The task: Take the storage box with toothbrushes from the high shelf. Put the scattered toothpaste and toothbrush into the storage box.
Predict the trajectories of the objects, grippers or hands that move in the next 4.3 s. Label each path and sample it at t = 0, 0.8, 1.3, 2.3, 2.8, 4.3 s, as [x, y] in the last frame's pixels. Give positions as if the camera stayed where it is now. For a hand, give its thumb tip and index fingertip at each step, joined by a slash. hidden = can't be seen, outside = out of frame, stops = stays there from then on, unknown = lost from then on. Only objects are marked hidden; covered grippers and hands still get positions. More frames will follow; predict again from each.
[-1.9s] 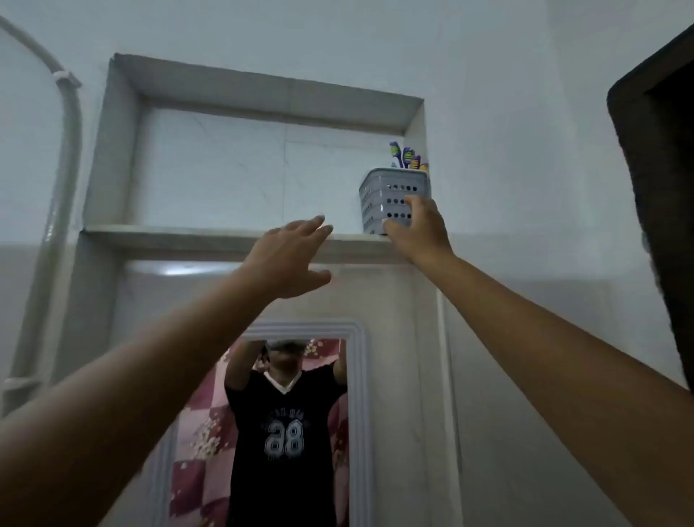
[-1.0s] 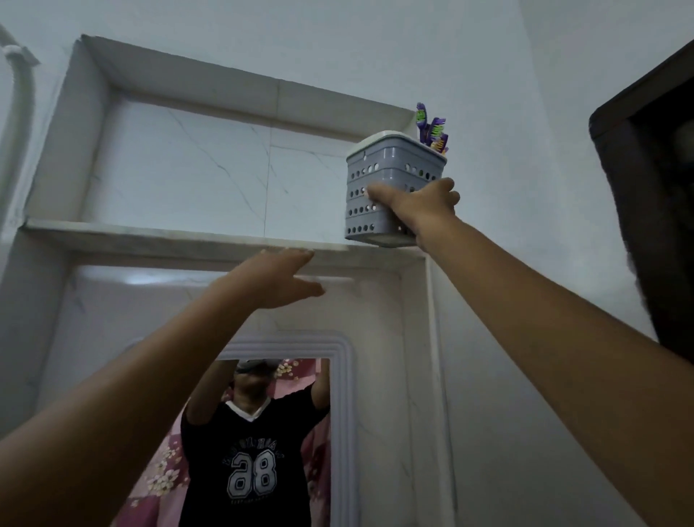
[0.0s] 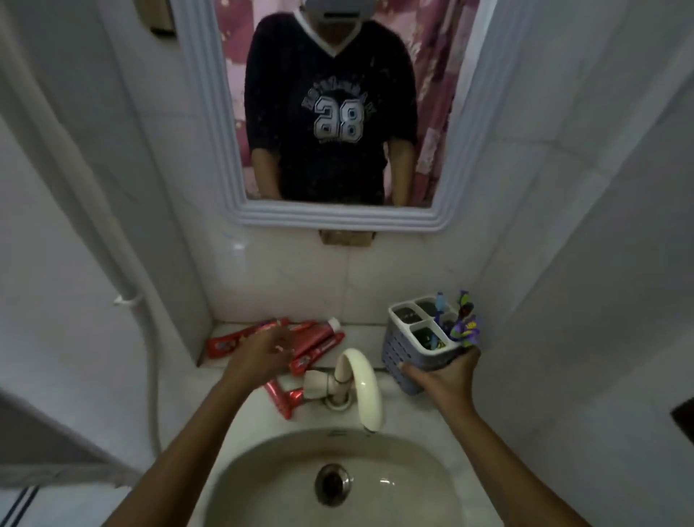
gray perforated storage box with toothbrushes: [423, 342] [410, 335] stops
red toothpaste tube with white cap: [310, 335] [313, 332] [338, 298] [395, 318] stops
red toothbrush: hidden hidden hidden [299, 323] [297, 338] hidden
left hand: [289, 356]/[294, 342] [313, 351]/[304, 328] [336, 314]/[335, 288] [298, 322]/[304, 312] [288, 338]/[287, 329] [251, 339]/[251, 327]
right hand: [402, 368]/[451, 342] [384, 366]/[418, 341] [387, 370]/[412, 354] [385, 344]/[401, 342] [388, 355]/[405, 350] [385, 363]/[416, 339]

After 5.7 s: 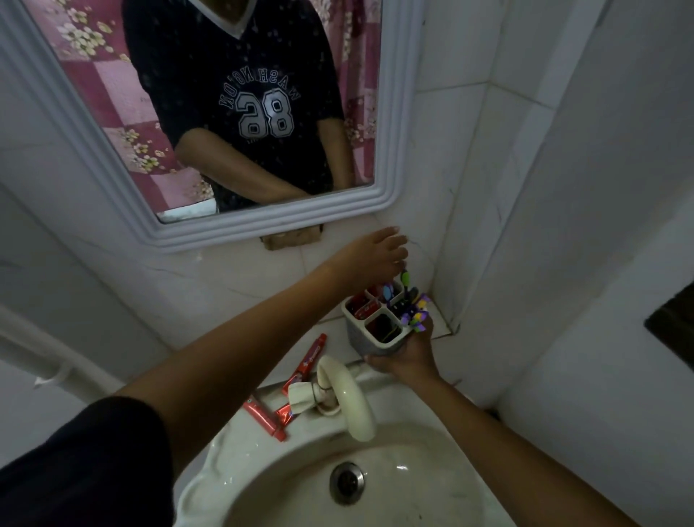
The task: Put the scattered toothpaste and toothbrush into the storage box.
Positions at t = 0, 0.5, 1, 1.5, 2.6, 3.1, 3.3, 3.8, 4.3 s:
small red toothpaste tube with white lettering: [307, 362] [307, 361] [302, 334] [372, 272] [382, 328] hidden hidden hidden hidden
small pinkish-red toothpaste tube: [264, 417] [264, 417] [264, 417] [264, 417] [268, 361] [374, 309] [373, 317] [382, 326] [382, 326]
small shiny red toothpaste tube: [286, 413] [286, 413] [286, 413] [286, 413] [286, 413] [286, 413] [286, 413] [287, 409] [257, 386]
left hand: [385, 262]/[401, 259] [302, 366]/[286, 364] [298, 336]/[291, 329] [359, 268]/[368, 258] [277, 356]/[269, 362] [376, 317]/[369, 308] [365, 316]/[361, 298] [298, 424]/[293, 397] [247, 391]/[240, 381]
right hand: [391, 312]/[374, 313] [367, 361]/[392, 333] [368, 359]/[390, 336] [371, 355]/[389, 320] [366, 361]/[395, 318] [382, 341]/[387, 321] [367, 362]/[395, 330] [362, 361]/[396, 316] [363, 357]/[398, 315]

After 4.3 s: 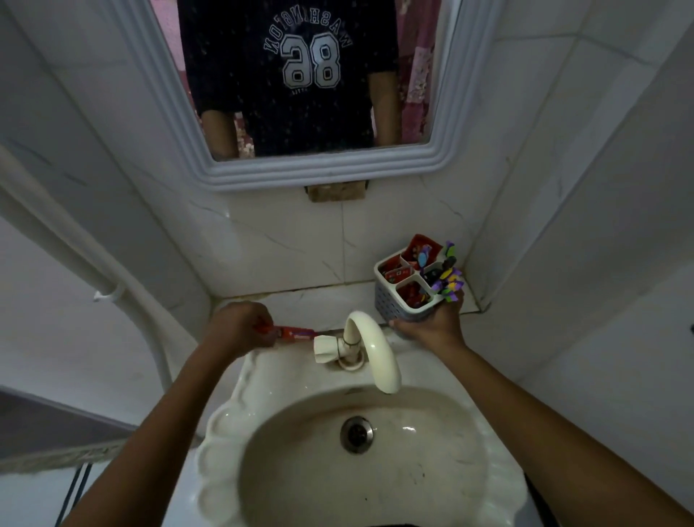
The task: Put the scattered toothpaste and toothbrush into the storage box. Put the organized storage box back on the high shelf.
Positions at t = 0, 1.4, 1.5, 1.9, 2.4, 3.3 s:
gray perforated storage box with toothbrushes: [412, 288] [422, 289] [435, 277] [693, 28] hidden hidden
small shiny red toothpaste tube: [286, 332] [446, 291] [446, 291] [446, 291] hidden hidden
left hand: [276, 336]/[271, 326] [391, 287]/[403, 281] [404, 280]/[414, 272] outside unknown
right hand: [388, 320]/[428, 286] [403, 322]/[432, 295] [412, 316]/[446, 283] [668, 88]/outside unknown

